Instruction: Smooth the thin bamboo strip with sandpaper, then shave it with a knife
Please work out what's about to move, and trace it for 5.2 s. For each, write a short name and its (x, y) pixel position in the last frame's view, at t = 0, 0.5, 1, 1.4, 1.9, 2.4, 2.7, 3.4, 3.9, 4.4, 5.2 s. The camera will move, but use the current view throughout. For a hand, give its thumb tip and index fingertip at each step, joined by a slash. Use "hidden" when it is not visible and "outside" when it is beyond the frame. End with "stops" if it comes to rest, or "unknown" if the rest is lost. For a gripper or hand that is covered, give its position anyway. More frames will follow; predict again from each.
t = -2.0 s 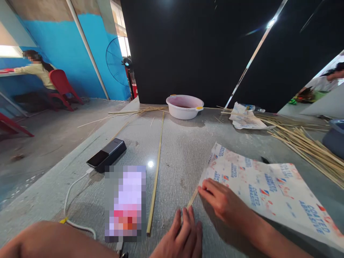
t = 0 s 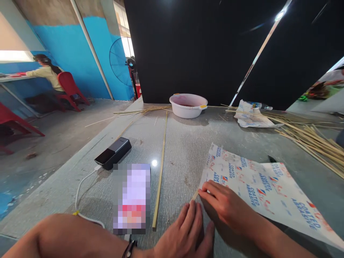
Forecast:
printed sandpaper sheet: (261, 186) (267, 180) (260, 179) (263, 180) (253, 182) (252, 185) (258, 188) (259, 187) (271, 176) (263, 187) (252, 182)
thin bamboo strip: (196, 196) (199, 190) (199, 193) (198, 192) (196, 197) (195, 198) (196, 198) (196, 196) (204, 188) (199, 197) (198, 196)
left hand: (205, 239)/(214, 220) (205, 239)/(214, 222) (204, 240)/(213, 222) (202, 240)/(212, 223) (201, 238)/(208, 215) (203, 234)/(204, 217) (201, 238)/(207, 218) (205, 240)/(214, 223) (205, 239)/(209, 219) (205, 237)/(210, 222) (204, 241)/(211, 223)
right hand: (219, 196)/(201, 193) (217, 193)/(202, 193) (217, 194)/(201, 194) (217, 196)/(200, 196) (216, 196)/(201, 197) (214, 196)/(199, 198) (217, 197)/(201, 198) (216, 196)/(201, 197) (228, 185)/(209, 184) (221, 198)/(204, 199) (215, 196)/(199, 197)

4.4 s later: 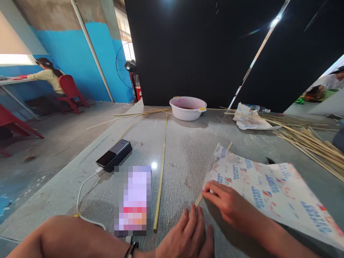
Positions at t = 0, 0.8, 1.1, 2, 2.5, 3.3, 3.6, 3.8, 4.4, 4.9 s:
printed sandpaper sheet: (263, 188) (253, 183) (252, 182) (260, 184) (269, 186) (257, 185) (250, 181) (259, 178) (254, 179) (258, 190)
thin bamboo strip: (200, 199) (199, 198) (199, 198) (202, 195) (203, 190) (200, 199) (199, 200) (203, 192) (201, 196) (200, 200)
left hand: (206, 239)/(211, 223) (205, 243)/(212, 224) (207, 243)/(211, 224) (206, 241)/(213, 223) (208, 241)/(211, 223) (207, 241)/(218, 224) (202, 236)/(207, 215) (203, 236)/(205, 216) (202, 239)/(209, 218) (203, 238)/(209, 218)
right hand: (222, 199)/(205, 200) (216, 198)/(200, 198) (212, 194)/(202, 196) (219, 195)/(207, 198) (221, 198)/(208, 200) (218, 202)/(207, 202) (215, 201)/(207, 207) (220, 196)/(208, 199) (219, 198)/(207, 200) (215, 194)/(207, 200)

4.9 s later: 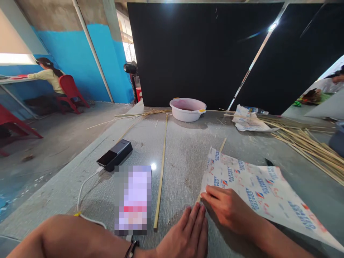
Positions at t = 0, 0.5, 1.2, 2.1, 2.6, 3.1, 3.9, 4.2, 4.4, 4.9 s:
printed sandpaper sheet: (255, 190) (245, 173) (252, 178) (252, 179) (267, 185) (249, 182) (244, 174) (245, 179) (250, 182) (246, 171)
thin bamboo strip: (199, 199) (200, 194) (201, 194) (203, 193) (203, 186) (197, 191) (197, 191) (197, 195) (197, 191) (198, 188)
left hand: (202, 237)/(208, 217) (201, 238)/(208, 217) (204, 238)/(207, 217) (202, 240)/(199, 218) (198, 237)/(200, 212) (202, 239)/(205, 213) (197, 234)/(202, 209) stops
right hand: (214, 194)/(206, 200) (211, 193)/(207, 200) (213, 187)/(205, 190) (207, 183)/(202, 185) (219, 183)/(209, 187) (214, 189)/(201, 190) (213, 189)/(200, 191) (213, 192)/(201, 196) stops

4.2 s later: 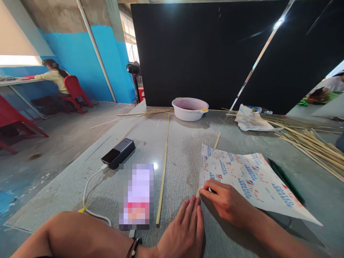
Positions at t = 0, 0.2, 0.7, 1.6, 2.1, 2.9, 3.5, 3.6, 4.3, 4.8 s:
printed sandpaper sheet: (246, 179) (252, 182) (248, 171) (250, 173) (248, 183) (248, 172) (250, 175) (239, 181) (252, 178) (249, 176)
thin bamboo strip: (198, 194) (198, 190) (199, 188) (201, 190) (197, 198) (200, 190) (199, 192) (196, 203) (198, 194) (198, 194)
right hand: (214, 192)/(202, 195) (216, 191)/(203, 193) (216, 191)/(202, 193) (218, 192)/(205, 195) (216, 194)/(203, 197) (216, 194)/(203, 196) (215, 197)/(203, 200) (213, 199)/(201, 203) stops

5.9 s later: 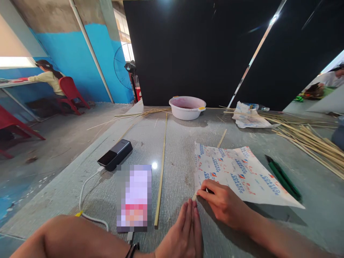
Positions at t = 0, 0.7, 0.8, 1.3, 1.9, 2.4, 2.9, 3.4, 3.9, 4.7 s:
printed sandpaper sheet: (235, 173) (245, 184) (243, 179) (243, 181) (244, 181) (246, 176) (240, 176) (237, 177) (245, 169) (249, 183)
thin bamboo strip: (195, 196) (194, 199) (196, 195) (195, 197) (195, 197) (198, 189) (195, 194) (195, 196) (201, 189) (197, 198)
left hand: (198, 235)/(199, 212) (199, 236)/(199, 213) (200, 237)/(199, 213) (199, 234)/(199, 213) (200, 235)/(199, 213) (199, 230)/(198, 210) (198, 230)/(197, 211) (199, 232)/(199, 211) (202, 233)/(204, 215) (205, 235)/(209, 218)
right hand: (207, 197)/(199, 204) (211, 195)/(200, 200) (212, 195)/(201, 199) (213, 192)/(201, 196) (211, 191)/(200, 195) (210, 190)/(199, 195) (209, 191)/(200, 196) (208, 197)/(199, 203) (214, 185)/(207, 191) (210, 191)/(204, 198)

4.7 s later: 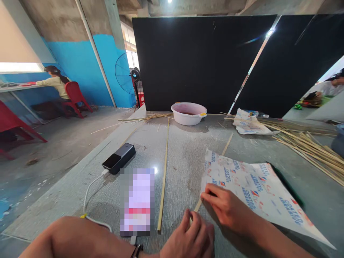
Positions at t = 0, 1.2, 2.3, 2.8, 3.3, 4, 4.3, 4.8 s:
printed sandpaper sheet: (251, 188) (245, 181) (261, 186) (241, 186) (257, 187) (249, 192) (253, 194) (252, 180)
thin bamboo strip: (199, 203) (200, 202) (203, 195) (196, 209) (200, 199) (196, 208) (197, 206) (200, 198)
right hand: (213, 196)/(206, 204) (214, 199)/(205, 205) (218, 197)/(210, 204) (213, 205)/(208, 212) (216, 202)/(208, 208) (214, 204)/(206, 209) (214, 203)/(206, 208) (215, 203)/(204, 207)

